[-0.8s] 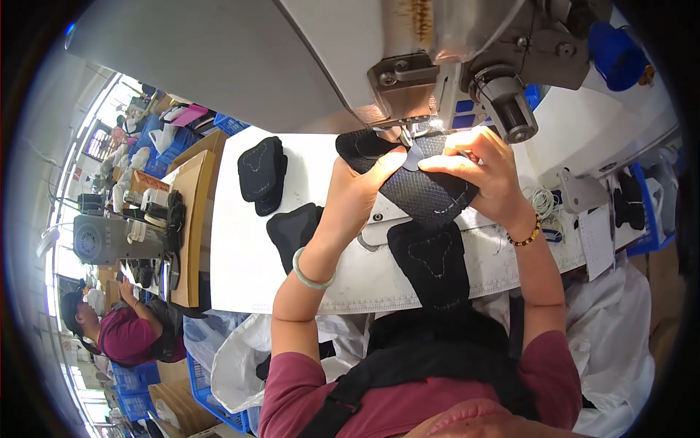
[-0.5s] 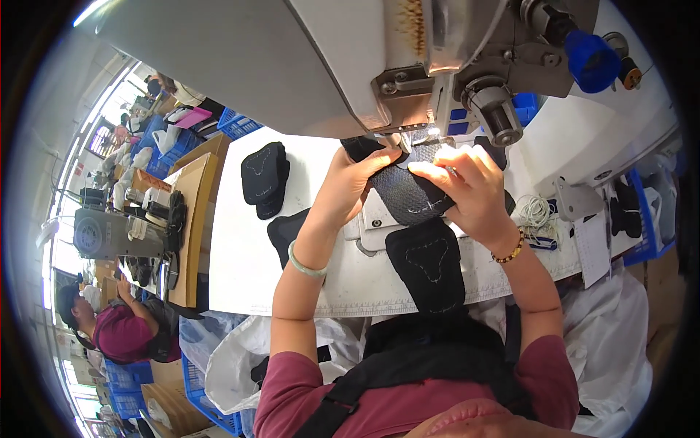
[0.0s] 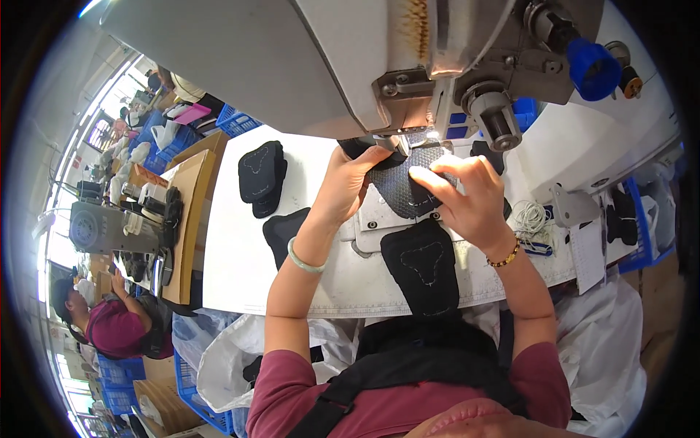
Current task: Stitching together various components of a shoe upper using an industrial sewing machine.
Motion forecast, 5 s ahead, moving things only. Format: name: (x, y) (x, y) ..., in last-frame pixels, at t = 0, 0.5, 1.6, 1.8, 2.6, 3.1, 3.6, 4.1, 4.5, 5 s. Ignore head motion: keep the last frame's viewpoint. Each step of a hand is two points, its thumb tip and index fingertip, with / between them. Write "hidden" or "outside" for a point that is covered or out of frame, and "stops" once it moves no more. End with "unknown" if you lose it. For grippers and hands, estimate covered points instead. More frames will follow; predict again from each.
black and gray mesh shoe piece: (402, 178) (403, 168) (405, 171) (406, 172) (402, 182) (401, 180) (411, 175) (420, 170) (418, 173) (406, 171)
left hand: (383, 145)/(389, 137) (385, 146)/(392, 138) (391, 164)/(388, 148) (404, 176)/(390, 149) (383, 173)/(384, 161) (380, 219)/(382, 219) (395, 205)/(400, 157) (407, 199)/(416, 181) (390, 186)/(407, 170) (384, 171)/(394, 158)
right hand: (441, 191)/(415, 172) (437, 193)/(421, 180) (458, 167)/(442, 151) (459, 152)/(444, 137) (443, 185)/(442, 179) (450, 183)/(444, 177) (449, 179)/(442, 172) (455, 184)/(444, 178) (445, 186)/(436, 177) (429, 188)/(423, 173)

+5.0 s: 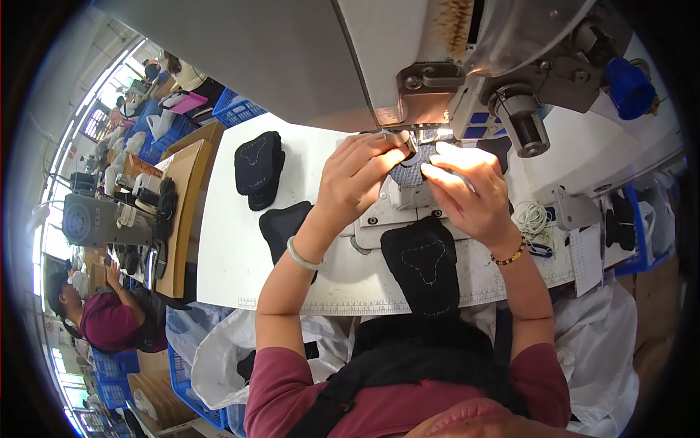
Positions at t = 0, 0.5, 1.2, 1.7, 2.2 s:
right hand: (434, 185)/(429, 170) (434, 170)/(434, 154) (426, 186)/(423, 173) (437, 177)/(435, 166) (436, 172)/(436, 159)

